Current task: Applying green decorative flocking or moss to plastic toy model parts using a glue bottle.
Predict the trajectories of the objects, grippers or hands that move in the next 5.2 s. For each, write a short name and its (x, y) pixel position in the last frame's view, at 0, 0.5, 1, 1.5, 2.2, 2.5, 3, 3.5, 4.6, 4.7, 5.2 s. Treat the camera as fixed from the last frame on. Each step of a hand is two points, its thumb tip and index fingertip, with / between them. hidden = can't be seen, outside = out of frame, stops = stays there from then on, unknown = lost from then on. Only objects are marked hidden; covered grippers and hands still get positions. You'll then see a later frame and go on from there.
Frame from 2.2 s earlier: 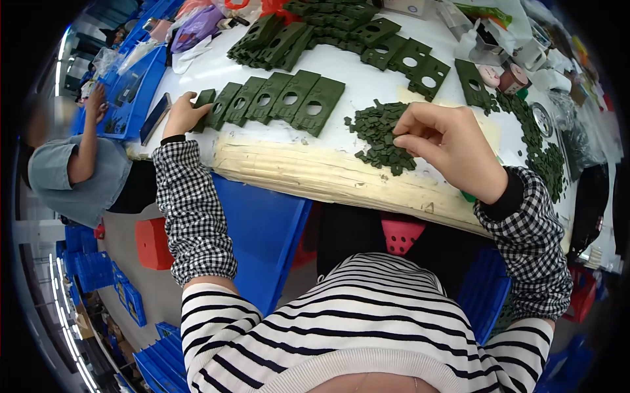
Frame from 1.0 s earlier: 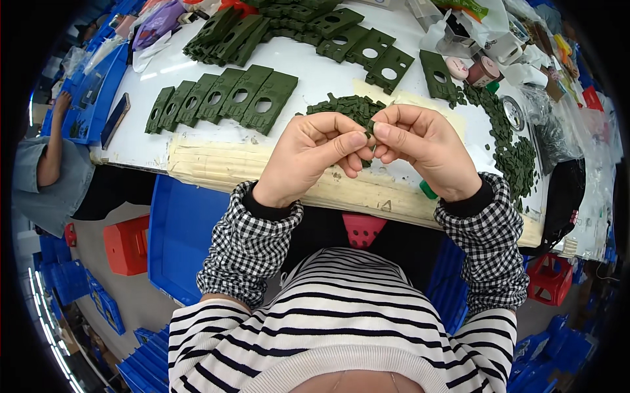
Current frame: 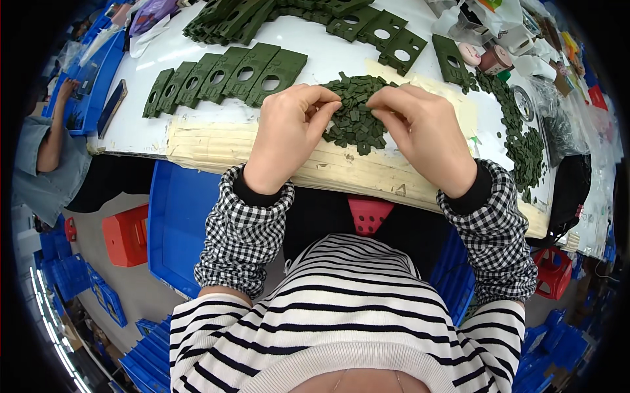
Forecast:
small stack of tiny green plastic pieces: (369, 107) (367, 110) (364, 112) (362, 115) (363, 95) (363, 92) (367, 82) hidden (365, 102) (367, 101) hidden
left hand: (335, 104)/(334, 96) (347, 133)/(349, 121) (347, 144)/(348, 126) (352, 123)/(354, 107) (352, 82)/(361, 99) (352, 78)/(364, 98) (358, 78)/(363, 86) (345, 82)/(346, 77) (357, 89)/(361, 104) (358, 89)/(361, 102) (349, 93)/(347, 86)
right hand: (380, 114)/(379, 107) (370, 137)/(377, 127) (368, 138)/(377, 128) (374, 117)/(378, 109) (375, 100)/(375, 90) (375, 100)/(374, 90) (376, 92)/(376, 83) (371, 156)/(373, 144) (379, 108)/(376, 98) (380, 104)/(378, 97) (386, 156)/(387, 146)

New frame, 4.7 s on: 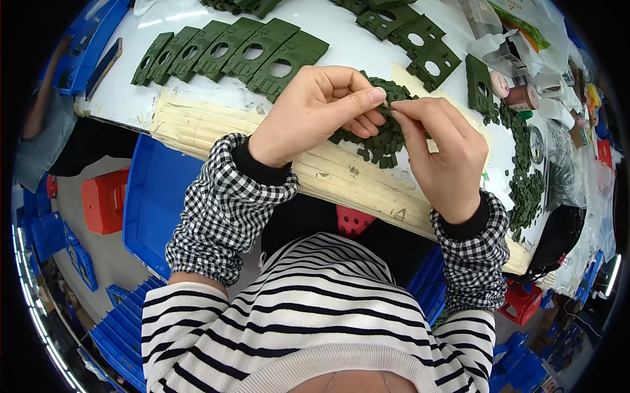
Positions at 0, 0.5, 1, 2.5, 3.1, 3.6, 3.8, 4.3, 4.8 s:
small stack of tiny green plastic pieces: (387, 109) hidden hidden (374, 129) (386, 114) (388, 107) (390, 114) (396, 111) (393, 108)
left hand: (380, 94)/(379, 107) (368, 94)/(366, 84) (368, 157)/(373, 140) (340, 132)/(339, 118) (374, 107)/(380, 101) (374, 105)/(382, 95) (375, 112)/(383, 101) (375, 103)/(380, 100) (383, 109)/(384, 111)
right hand: (400, 116)/(401, 108) (391, 167)/(395, 157) (396, 153)/(392, 142) (382, 134)/(386, 128) (393, 119)/(388, 114) (393, 112)/(394, 109) (394, 117)/(385, 115) (402, 118)/(390, 113) (404, 115)/(401, 106)

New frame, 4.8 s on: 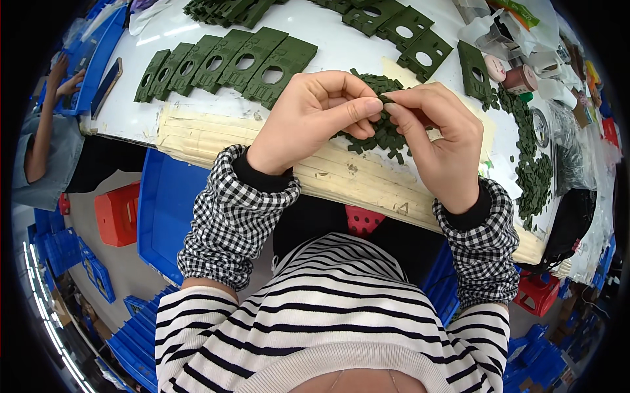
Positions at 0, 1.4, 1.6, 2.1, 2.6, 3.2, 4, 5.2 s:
left hand: (374, 103)/(377, 104) (350, 95)/(350, 83) (361, 89)/(360, 83) (362, 87)/(366, 80) (364, 81)/(377, 80) (366, 82)/(378, 88) (375, 81)/(382, 99) (362, 75)/(379, 72)
right hand: (396, 106)/(392, 98) (389, 119)/(389, 109) (390, 109)/(394, 98) (386, 107)/(386, 94) (390, 101)/(394, 96) (397, 101)/(393, 96) (396, 105)/(395, 97) (397, 100)/(398, 89)

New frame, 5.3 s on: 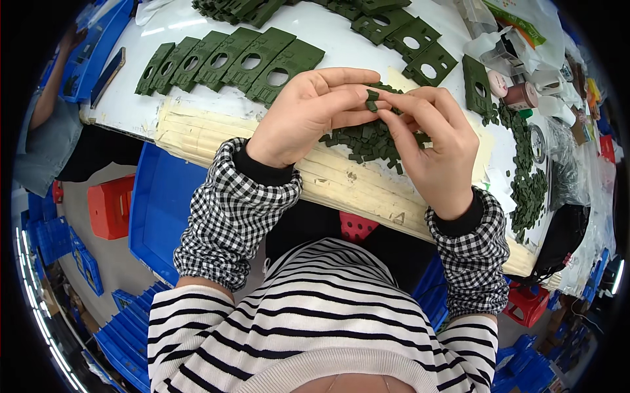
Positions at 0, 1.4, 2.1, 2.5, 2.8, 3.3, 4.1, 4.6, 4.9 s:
small stack of tiny green plastic pieces: (390, 99) (398, 94) (388, 100) (378, 112) hidden hidden (381, 111) (379, 111) (375, 116)
left hand: (362, 86)/(379, 78) (371, 86)/(385, 94) (371, 101)/(377, 68) (374, 104)/(379, 72) (374, 98)/(374, 69) (352, 61)/(365, 40) (347, 122)/(349, 113) (351, 102)/(355, 91) (369, 122)/(370, 93)
right hand: (389, 111)/(392, 101) (405, 105)/(407, 96) (397, 109)/(395, 97) (390, 122)/(389, 109) (393, 132)/(393, 117) (399, 118)/(400, 107) (388, 120)/(394, 118) (387, 122)/(391, 114) (386, 123)/(386, 112)

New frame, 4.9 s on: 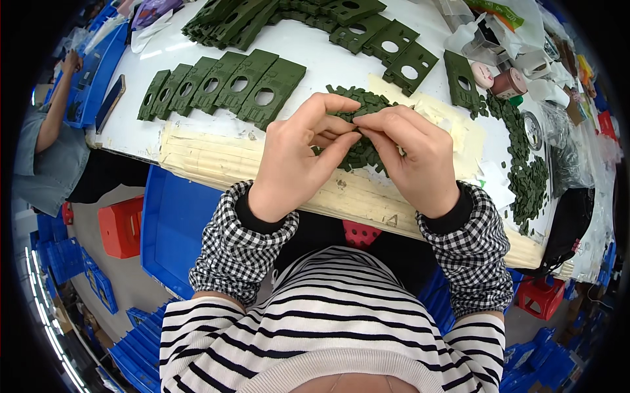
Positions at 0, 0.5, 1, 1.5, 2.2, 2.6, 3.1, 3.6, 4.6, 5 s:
small stack of tiny green plastic pieces: (356, 127) (363, 119) (361, 118) (361, 118) (363, 118) (364, 118) (368, 118) hidden hidden hidden
handful of tiny green plastic pieces: hidden hidden hidden hidden hidden hidden hidden hidden (358, 118) (326, 98)
left hand: (352, 133)/(350, 105) (335, 118)/(331, 101) (346, 140)/(339, 123) (338, 116)/(342, 110) (342, 113)/(353, 108) (351, 113)/(362, 124) (344, 105)/(360, 110) (325, 95)/(364, 98) (353, 126)/(360, 108) (338, 95)/(343, 85)
right hand: (368, 132)/(366, 122) (374, 125)/(374, 116) (371, 126)/(372, 115) (368, 126)/(371, 118) (375, 122)/(375, 116) (375, 123)/(372, 115) (379, 122)/(380, 116) (374, 126)/(373, 119) (418, 92)/(421, 86) (405, 100)/(407, 95)

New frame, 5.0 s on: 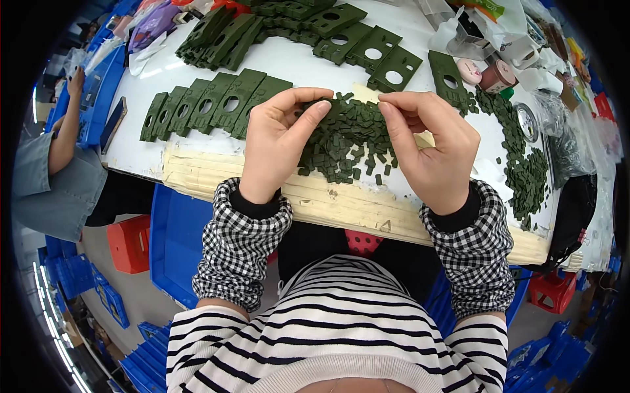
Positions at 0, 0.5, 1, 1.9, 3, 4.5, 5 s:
small stack of tiny green plastic pieces: hidden (357, 117) (357, 121) (347, 134) (358, 118) (365, 111) (359, 121)
handful of tiny green plastic pieces: (313, 110) (334, 109) (345, 128) (343, 127) (332, 131) (339, 131) (339, 141)
left hand: (324, 106)/(329, 95) (310, 97)/(333, 89) (330, 111)/(350, 106) (326, 111)/(353, 105) (341, 117)/(355, 109) (318, 106)/(350, 104) (328, 118)/(356, 112)
right hand: (387, 107)/(389, 101) (367, 126)/(368, 115) (365, 128)/(365, 119) (359, 142)/(354, 128) (366, 126)/(366, 116) (375, 119)/(371, 105) (369, 126)/(368, 118)

